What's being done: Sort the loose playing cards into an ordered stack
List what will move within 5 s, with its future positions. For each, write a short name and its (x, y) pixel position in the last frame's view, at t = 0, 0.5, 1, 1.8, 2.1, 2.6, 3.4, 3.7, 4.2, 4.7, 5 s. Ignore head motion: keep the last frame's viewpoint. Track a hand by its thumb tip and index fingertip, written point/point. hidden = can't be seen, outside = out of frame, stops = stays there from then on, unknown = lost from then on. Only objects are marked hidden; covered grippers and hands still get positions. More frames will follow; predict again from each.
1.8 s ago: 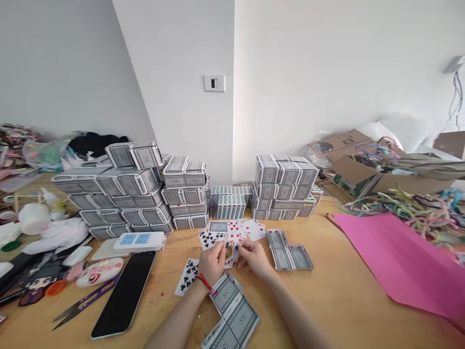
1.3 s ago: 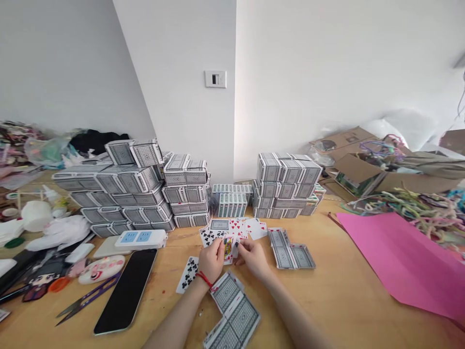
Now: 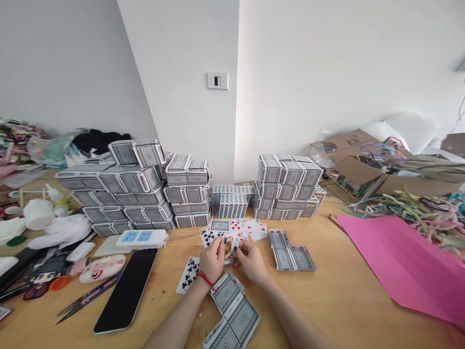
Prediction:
right hand: (236, 249)/(237, 253) (234, 252)/(236, 257) (234, 255)/(237, 256) (233, 256)/(234, 259) (232, 256)/(231, 260) (234, 255)/(235, 259) (236, 252)/(238, 257) (236, 253)/(238, 259) (235, 258)/(236, 261) (236, 257)/(238, 261) (236, 254)/(240, 261)

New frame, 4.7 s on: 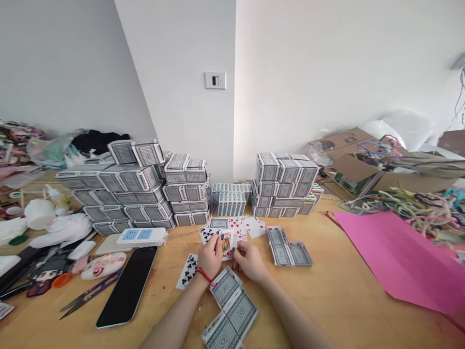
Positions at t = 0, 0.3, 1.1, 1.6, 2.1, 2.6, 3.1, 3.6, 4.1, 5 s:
red face playing card: (226, 244) (227, 245) (228, 247) (231, 250) (229, 246) (234, 251) (232, 251) (231, 250) (226, 253) (225, 246)
left hand: (220, 241)/(222, 247) (222, 240)/(222, 247) (224, 241)/(224, 249) (227, 244)/(226, 250) (223, 240)/(222, 250) (230, 243)/(228, 252) (227, 241)/(224, 251) (226, 239)/(228, 245) (232, 240)/(234, 238) (233, 241)/(234, 240)
right hand: (234, 253)/(236, 257) (234, 251)/(238, 257) (235, 249)/(236, 252) (239, 245)/(238, 251) (242, 242)/(238, 246) (239, 240)/(244, 247) (238, 239)/(237, 250) (236, 242)/(237, 254) (230, 249)/(236, 262) (231, 249)/(230, 258)

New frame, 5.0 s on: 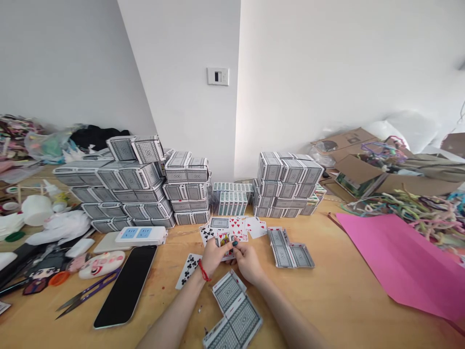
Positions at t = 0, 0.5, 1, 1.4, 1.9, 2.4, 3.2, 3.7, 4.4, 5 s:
left hand: (234, 241)/(234, 240) (223, 236)/(227, 232) (224, 240)/(225, 235) (225, 239)/(226, 233) (225, 240)/(226, 236) (225, 239)/(225, 233) (225, 240)/(226, 229) (225, 240)/(226, 228) (225, 240)/(226, 233) (227, 242)/(225, 239)
right hand: (232, 249)/(231, 258) (235, 243)/(235, 251) (239, 241)/(236, 243) (241, 239)/(236, 236) (240, 239)/(235, 237) (239, 241)/(236, 242) (239, 242)/(233, 242) (238, 242)/(233, 240) (239, 242)/(233, 241) (242, 242)/(236, 241)

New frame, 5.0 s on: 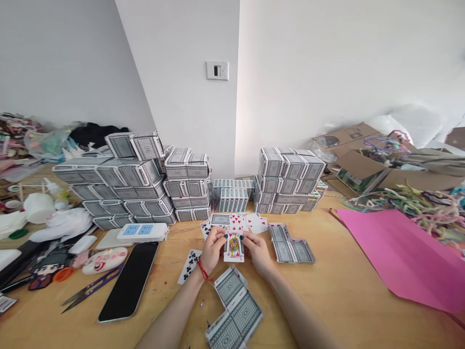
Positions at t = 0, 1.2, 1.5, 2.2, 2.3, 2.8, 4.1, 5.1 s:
left hand: (228, 238)/(226, 235) (229, 240)/(231, 238) (229, 239)/(233, 237) (231, 242)/(233, 241) (232, 242)/(235, 242) (228, 241)/(231, 240) (225, 240)/(228, 242) (225, 234)/(227, 237)
right hand: (242, 238)/(237, 237) (241, 242)/(242, 240) (241, 241)/(242, 239) (238, 241)/(238, 239) (237, 242)/(238, 239) (237, 244)/(234, 238) (239, 241)/(237, 243) (234, 244)/(234, 242)

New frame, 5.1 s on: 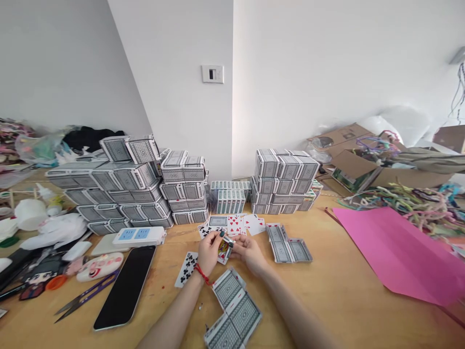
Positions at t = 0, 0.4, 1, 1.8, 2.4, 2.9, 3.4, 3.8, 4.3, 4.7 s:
left hand: (223, 235)/(225, 239) (224, 236)/(225, 233) (223, 243)/(227, 231) (222, 242)/(223, 242) (223, 246)/(228, 241) (227, 237)/(225, 241) stops
right hand: (231, 245)/(232, 243) (230, 249)/(232, 237) (236, 248)/(234, 236) (238, 242)/(233, 240) (234, 245)/(235, 248) (230, 241)/(231, 243) (231, 244)/(228, 248) (228, 245)/(229, 250) stops

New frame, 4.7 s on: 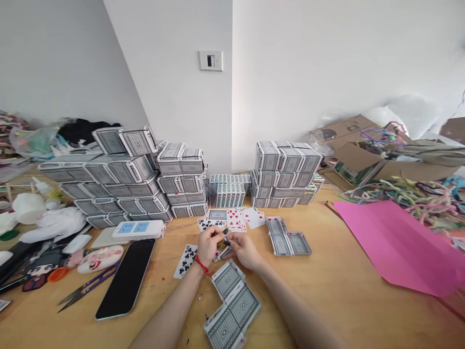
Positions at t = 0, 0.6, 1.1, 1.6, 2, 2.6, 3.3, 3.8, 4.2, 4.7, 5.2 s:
red face playing card: (222, 246) (221, 243) (230, 241) (228, 243) (228, 242) (230, 247) (231, 245) (228, 234) (231, 232) (229, 235) (231, 242)
left hand: (226, 234)/(222, 240) (223, 232)/(221, 236) (227, 233)/(228, 231) (225, 235)/(229, 234) (224, 232)/(226, 226) (227, 240)/(228, 231) (227, 237)/(231, 235) (222, 231)/(223, 223) (227, 235)/(228, 225) (222, 234)/(227, 225) (224, 232)/(225, 233)
right hand: (226, 241)/(225, 244) (226, 242)/(225, 244) (235, 233)/(233, 233) (234, 234)/(230, 239) (235, 234)/(232, 232) (235, 240)/(232, 235) (238, 234)/(234, 233) (237, 232)/(239, 234) (238, 231)/(242, 233) (236, 235)/(236, 229) (235, 233)/(235, 237)

